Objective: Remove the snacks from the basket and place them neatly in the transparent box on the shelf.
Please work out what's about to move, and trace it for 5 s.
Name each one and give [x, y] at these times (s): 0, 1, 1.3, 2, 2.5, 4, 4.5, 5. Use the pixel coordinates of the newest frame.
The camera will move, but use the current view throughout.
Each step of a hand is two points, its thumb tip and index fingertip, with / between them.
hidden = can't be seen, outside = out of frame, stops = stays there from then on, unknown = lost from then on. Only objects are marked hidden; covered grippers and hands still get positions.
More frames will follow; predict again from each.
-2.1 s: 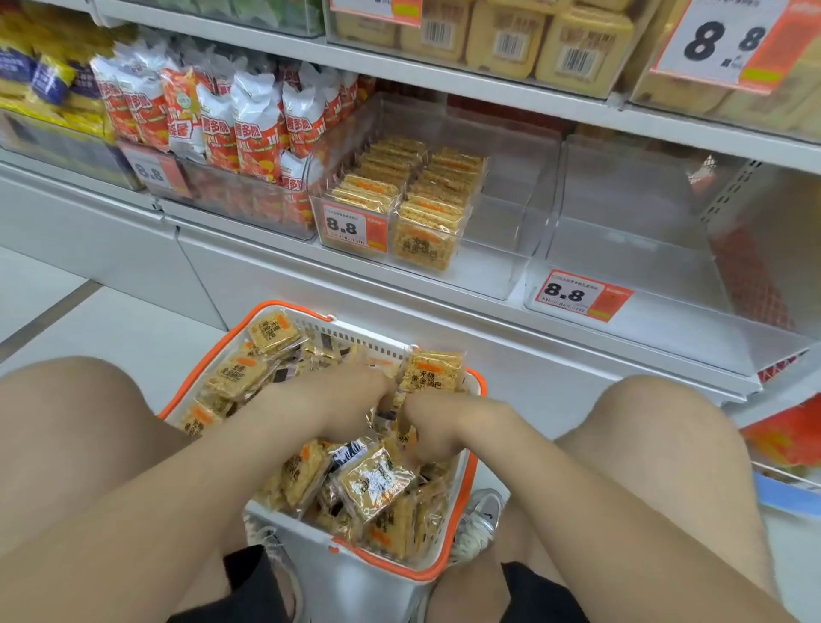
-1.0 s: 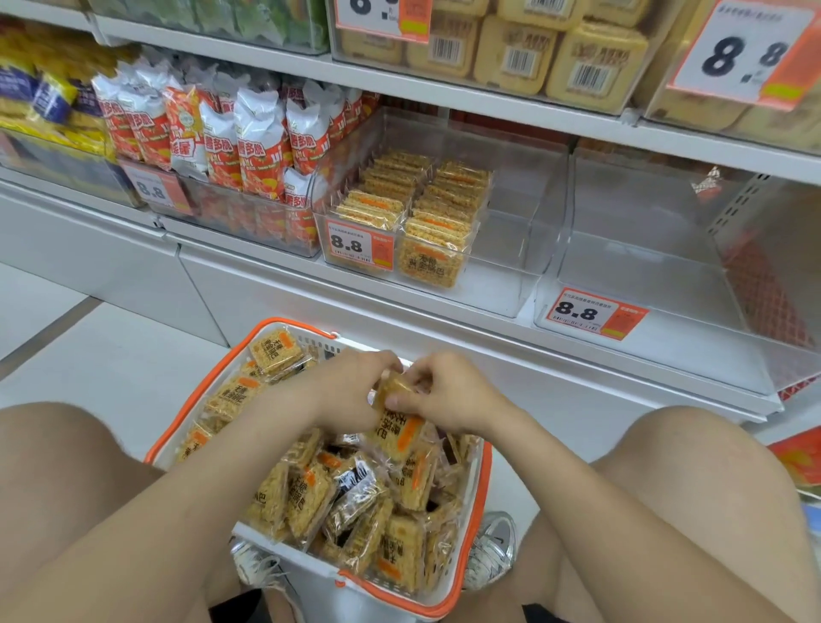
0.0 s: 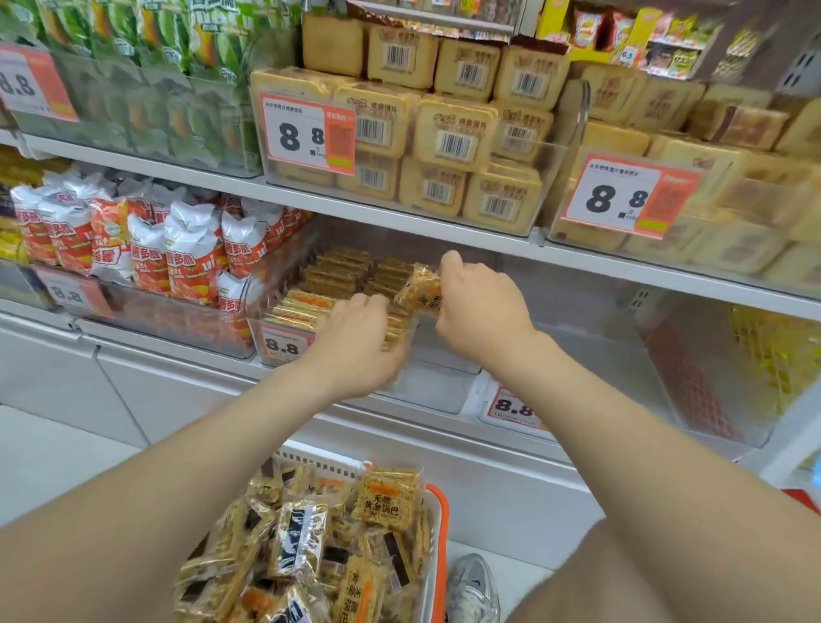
golden rice cracker packet: [419, 290] hidden hidden [451, 291] [451, 291] [451, 291] hidden hidden
golden rice cracker packet: hidden hidden hidden hidden hidden [357, 422] [403, 282] hidden
left hand: [412, 334]/[389, 311] [418, 337]/[407, 307] [417, 338]/[405, 307] [348, 334]/[358, 317] [298, 502]/[288, 526] [334, 416]/[345, 403] [383, 354]/[374, 312] [411, 386]/[398, 340]
right hand: [451, 302]/[451, 276] [454, 272]/[454, 268] [450, 271]/[445, 266] [407, 293]/[401, 289] [360, 506]/[355, 515] [383, 401]/[380, 385] [432, 295]/[437, 280] [452, 277]/[455, 261]

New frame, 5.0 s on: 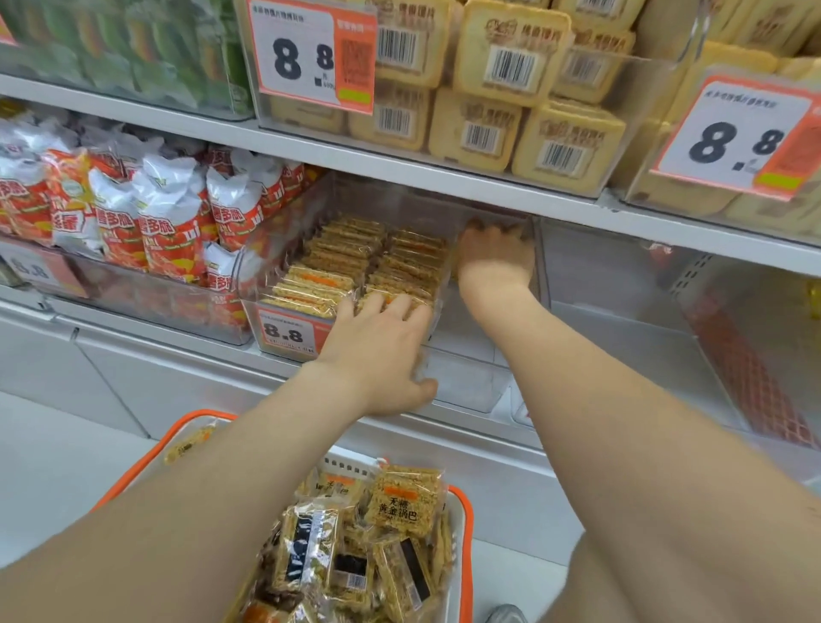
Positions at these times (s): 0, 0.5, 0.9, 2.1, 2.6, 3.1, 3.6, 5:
golden rice cracker packet: hidden hidden hidden [481, 259] [478, 279] [478, 279] [478, 279] hidden
golden rice cracker packet: [404, 501] [404, 501] [404, 501] [404, 501] [404, 501] [388, 505] [368, 481] [453, 261]
left hand: [437, 383]/[420, 327] [434, 373]/[419, 317] [434, 371]/[423, 306] [418, 362]/[412, 311] [354, 447]/[340, 431] [345, 466]/[364, 447] [323, 438]/[352, 421] [411, 329]/[405, 306]
right hand: [482, 252]/[485, 233] [476, 238]/[484, 229] [476, 256]/[475, 258] [453, 275]/[446, 278] [402, 415]/[408, 436] [421, 498]/[408, 490] [391, 454]/[371, 453] [486, 276]/[480, 234]

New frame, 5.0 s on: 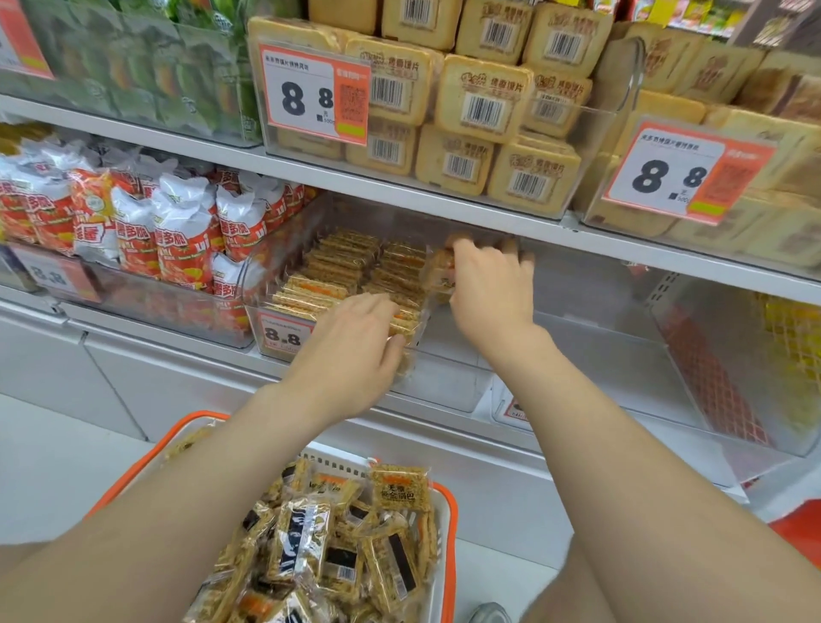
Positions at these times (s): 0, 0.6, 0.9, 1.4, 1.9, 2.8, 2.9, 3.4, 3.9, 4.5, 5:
golden rice cracker packet: [439, 272] [451, 272] [456, 272] [464, 272] [470, 278] [462, 296] [462, 296] [462, 296] [462, 296] [462, 296] hidden
golden rice cracker packet: [400, 488] [400, 488] [400, 488] [400, 488] [400, 488] [400, 488] [400, 488] [382, 493] [354, 432] [382, 381] [449, 271]
left hand: [398, 333]/[394, 313] [412, 338]/[395, 324] [410, 339]/[394, 323] [410, 339]/[395, 321] [406, 346]/[395, 320] [356, 450]/[355, 439] [354, 443]/[357, 439] [339, 448]/[362, 441] [336, 367]/[334, 398] [364, 309]/[383, 342] [400, 353]/[402, 328]
right hand: [468, 286]/[462, 249] [460, 276]/[460, 266] [462, 285]/[469, 266] [431, 283]/[430, 275] [432, 284]/[423, 286] [422, 463]/[425, 473] [429, 467]/[425, 476] [416, 488]/[415, 497] [390, 410]/[380, 404] [363, 365]/[365, 342] [480, 290]/[468, 250]

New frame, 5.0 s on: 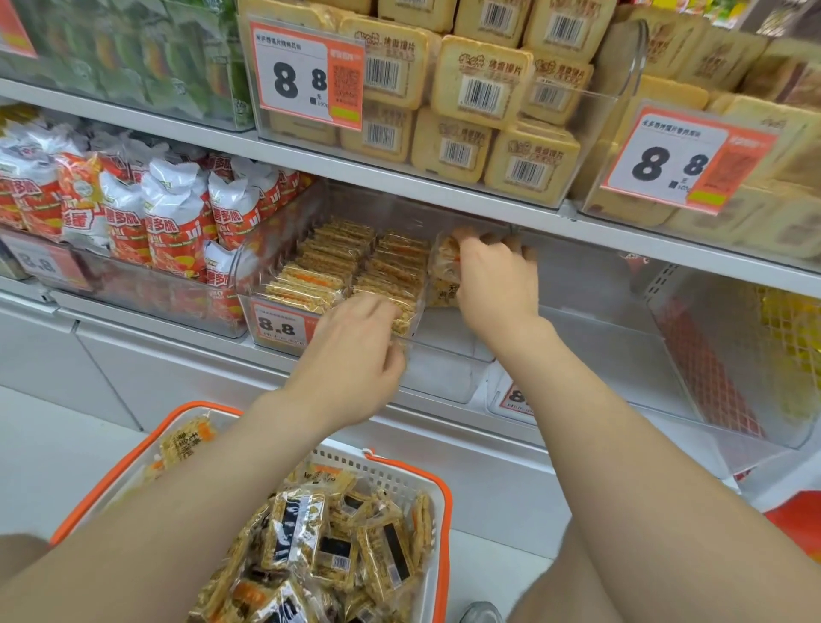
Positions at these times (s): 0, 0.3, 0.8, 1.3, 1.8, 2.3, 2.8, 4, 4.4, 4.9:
golden rice cracker packet: [445, 261] [440, 265] [445, 275] [450, 286] [455, 297] [455, 297] [455, 297] hidden hidden hidden
golden rice cracker packet: [385, 555] [385, 555] [385, 555] [385, 555] [385, 555] [384, 561] [368, 540] [395, 327] [439, 268] [433, 290]
left hand: [395, 343]/[397, 318] [396, 358]/[397, 324] [393, 357]/[397, 320] [380, 358]/[390, 323] [356, 450]/[352, 436] [352, 488]/[362, 469] [327, 472]/[353, 461] [359, 297]/[371, 303] [379, 357]/[391, 315] [384, 362]/[392, 329]
right hand: [477, 280]/[465, 240] [462, 267]/[460, 235] [457, 283]/[453, 267] [447, 302]/[439, 297] [418, 434]/[420, 448] [375, 584]/[362, 501] [391, 546]/[382, 521] [388, 320]/[396, 297] [473, 286]/[458, 247] [457, 292]/[449, 270]

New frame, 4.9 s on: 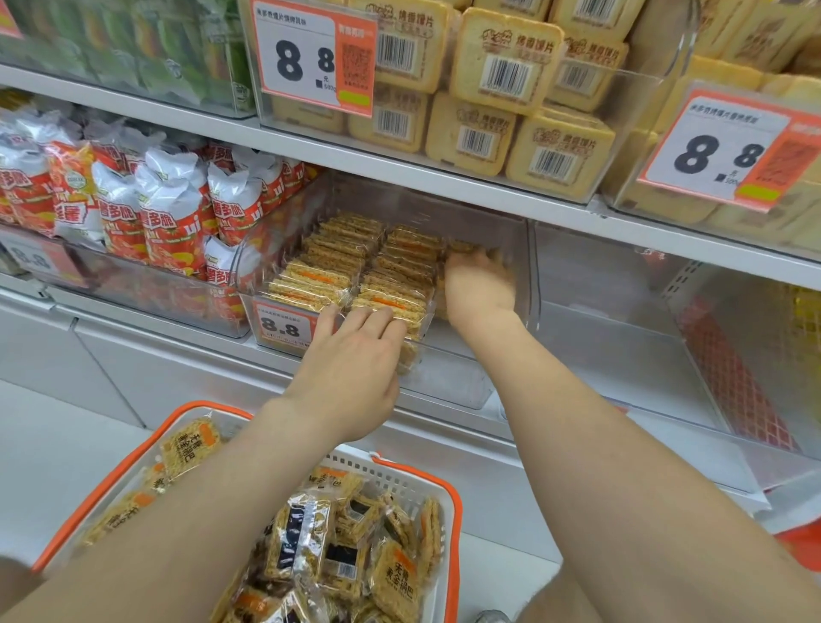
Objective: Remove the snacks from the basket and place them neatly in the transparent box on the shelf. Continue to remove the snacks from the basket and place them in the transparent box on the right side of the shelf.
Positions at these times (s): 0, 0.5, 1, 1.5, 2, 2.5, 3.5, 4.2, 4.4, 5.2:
golden rice cracker packet: [444, 289] [442, 288] [442, 284] [469, 302] [469, 302] [469, 302] hidden hidden hidden hidden
golden rice cracker packet: [428, 536] [428, 536] [428, 536] [428, 536] hidden hidden [412, 349] [455, 269] [451, 281] [446, 296]
left hand: [394, 367]/[402, 331] [396, 367]/[403, 327] [392, 368]/[403, 326] [372, 386]/[368, 377] [363, 523]/[361, 506] [341, 496]/[364, 481] [367, 333]/[374, 323] [415, 364]/[429, 310] [418, 375]/[428, 317] [413, 368]/[410, 319]
right hand: [470, 291]/[461, 267] [449, 301]/[459, 247] [464, 290]/[473, 267] [403, 341]/[399, 340] [433, 541]/[439, 543] [422, 519]/[425, 539] [446, 340]/[415, 295] [487, 286]/[474, 255] [488, 284]/[475, 268] [479, 294]/[468, 281]

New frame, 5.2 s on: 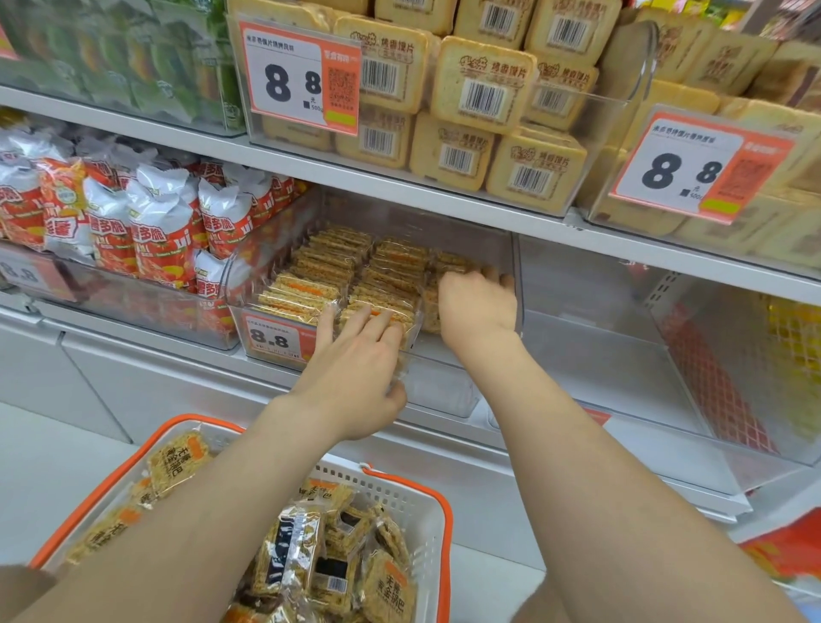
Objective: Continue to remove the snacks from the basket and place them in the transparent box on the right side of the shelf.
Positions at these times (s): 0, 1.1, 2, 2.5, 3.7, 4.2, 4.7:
golden rice cracker packet: [434, 306] [450, 329] [450, 329] [450, 329] hidden hidden hidden
golden rice cracker packet: hidden hidden hidden [294, 559] [368, 413] [365, 364] [378, 363]
left hand: [401, 377]/[398, 328] [331, 425]/[337, 405] [294, 542]/[294, 510] [319, 516]/[322, 476] [359, 345]/[350, 345] [322, 324]/[342, 329] [359, 317]/[366, 302]
right hand: [466, 303]/[455, 291] [378, 413]/[381, 424] [348, 492]/[350, 507] [365, 480]/[366, 495] [356, 372]/[350, 309] [393, 374]/[392, 310] [384, 337]/[385, 353]

